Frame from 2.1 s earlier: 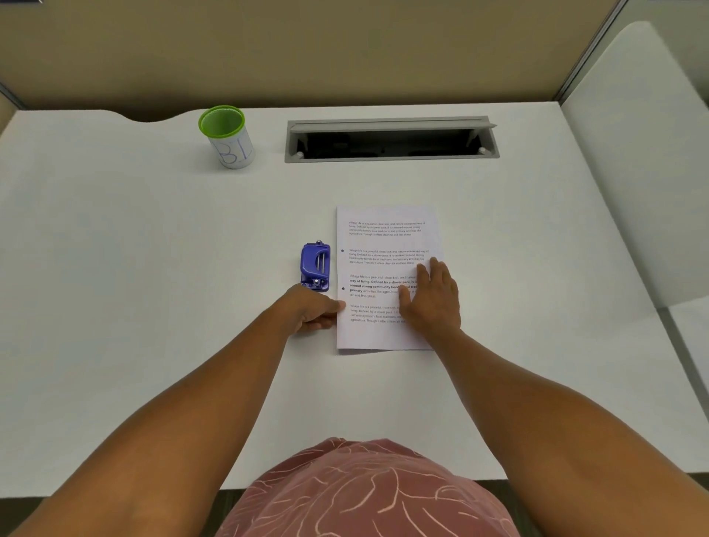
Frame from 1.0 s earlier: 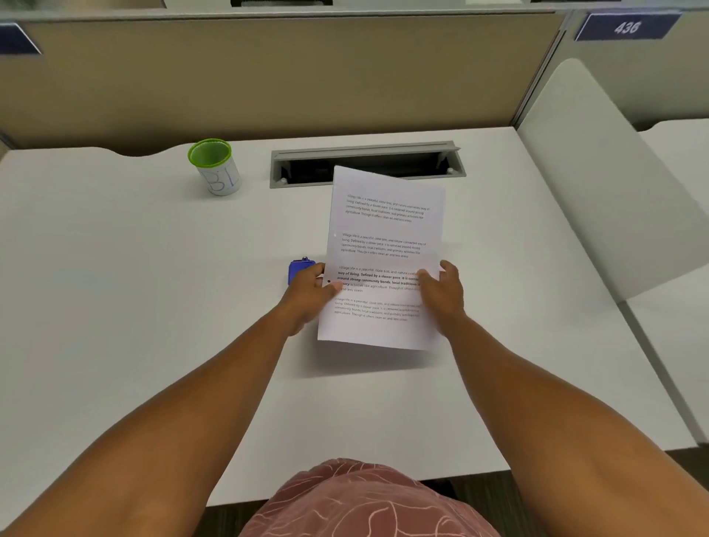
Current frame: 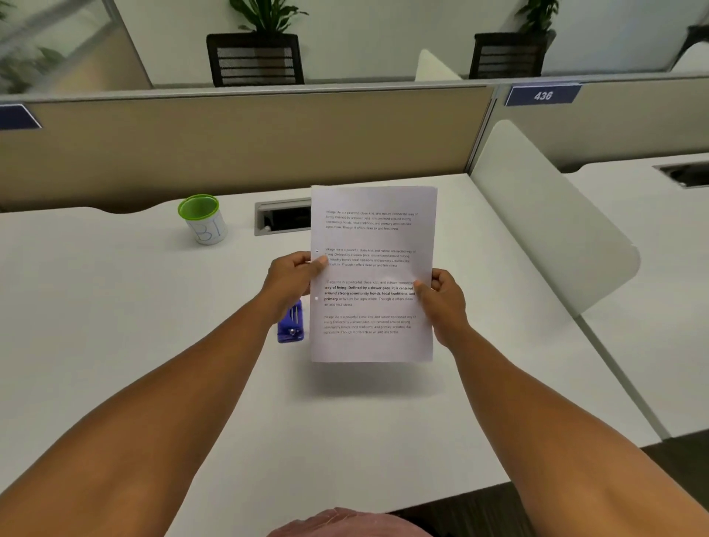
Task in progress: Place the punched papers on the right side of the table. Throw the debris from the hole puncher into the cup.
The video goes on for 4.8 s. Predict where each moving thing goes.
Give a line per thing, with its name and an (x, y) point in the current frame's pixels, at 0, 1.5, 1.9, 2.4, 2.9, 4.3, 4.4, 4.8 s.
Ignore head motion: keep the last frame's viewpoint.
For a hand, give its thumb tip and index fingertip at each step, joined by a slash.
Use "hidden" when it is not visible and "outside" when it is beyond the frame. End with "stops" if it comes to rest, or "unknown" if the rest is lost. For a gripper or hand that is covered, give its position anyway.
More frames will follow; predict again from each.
stack of printed white papers: (372, 275) (386, 279) (414, 284) (437, 273) (457, 264) (467, 259) stops
left hand: (325, 259)/(326, 260) (359, 278)/(354, 270) (381, 282)/(382, 276) (401, 268)/(405, 266) (421, 261)/(424, 261) (439, 269)/(427, 248) (440, 268)/(427, 247) (421, 267)/(409, 250)
right hand: (418, 284)/(420, 276) (430, 282)/(433, 272) (463, 283)/(451, 274) (484, 269)/(479, 258) (500, 261)/(494, 253) (506, 258)/(509, 250) (505, 259)/(510, 249) (472, 258)/(482, 251)

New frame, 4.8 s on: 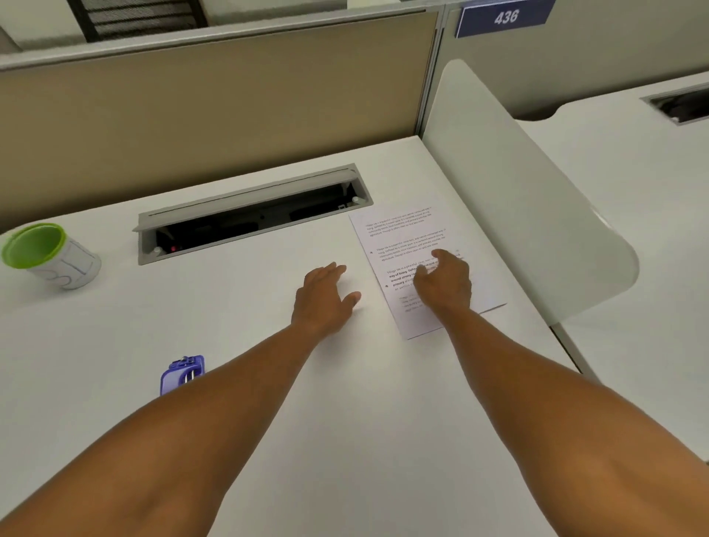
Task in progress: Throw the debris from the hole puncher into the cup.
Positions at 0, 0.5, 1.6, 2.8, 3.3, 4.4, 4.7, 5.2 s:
blue hole puncher: (182, 378) (182, 378) (182, 378) (175, 384) (92, 401) (28, 427) (25, 436) (25, 436)
left hand: (355, 290)/(341, 265) (285, 333)/(265, 302) (163, 398)/(149, 380) (146, 383)/(159, 401) (54, 401)/(66, 408) (39, 410)/(13, 412) (127, 397)/(123, 393) (188, 419)/(185, 409)
right hand: (421, 268)/(435, 254) (323, 323)/(338, 295) (225, 402)/(240, 364) (225, 409)/(242, 370) (224, 404)/(242, 365) (222, 400)/(243, 365) (214, 389)/(227, 365) (203, 379)/(208, 360)

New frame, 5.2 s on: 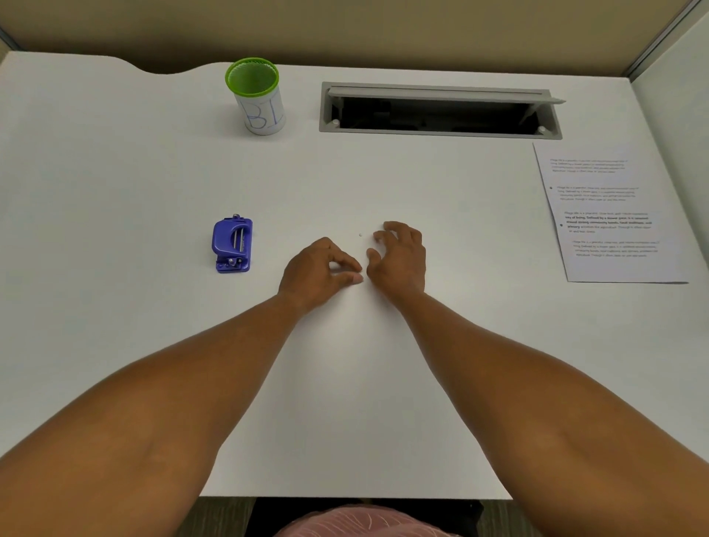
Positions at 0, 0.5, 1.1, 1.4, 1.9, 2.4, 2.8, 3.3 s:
tiny paper punch scrap: (360, 273) (364, 275) (361, 273) (342, 256) (313, 190) (275, 118) (252, 71) (246, 67)
tiny paper punch scrap: (360, 235) (360, 235) (358, 235) (362, 229) (332, 183) (289, 124) (263, 69) (252, 69)
left hand: (364, 277)/(360, 268) (361, 273)/(354, 268) (358, 270)/(347, 267) (340, 252)/(338, 259) (308, 186)/(308, 192) (271, 112)/(269, 116) (248, 66)/(245, 71) (240, 61)/(238, 65)
right hand: (374, 250)/(377, 236) (363, 237)/(364, 231) (372, 246)/(364, 244) (374, 237)/(370, 240) (338, 181)/(333, 186) (295, 121)/(291, 128) (266, 66)/(264, 70) (256, 61)/(256, 67)

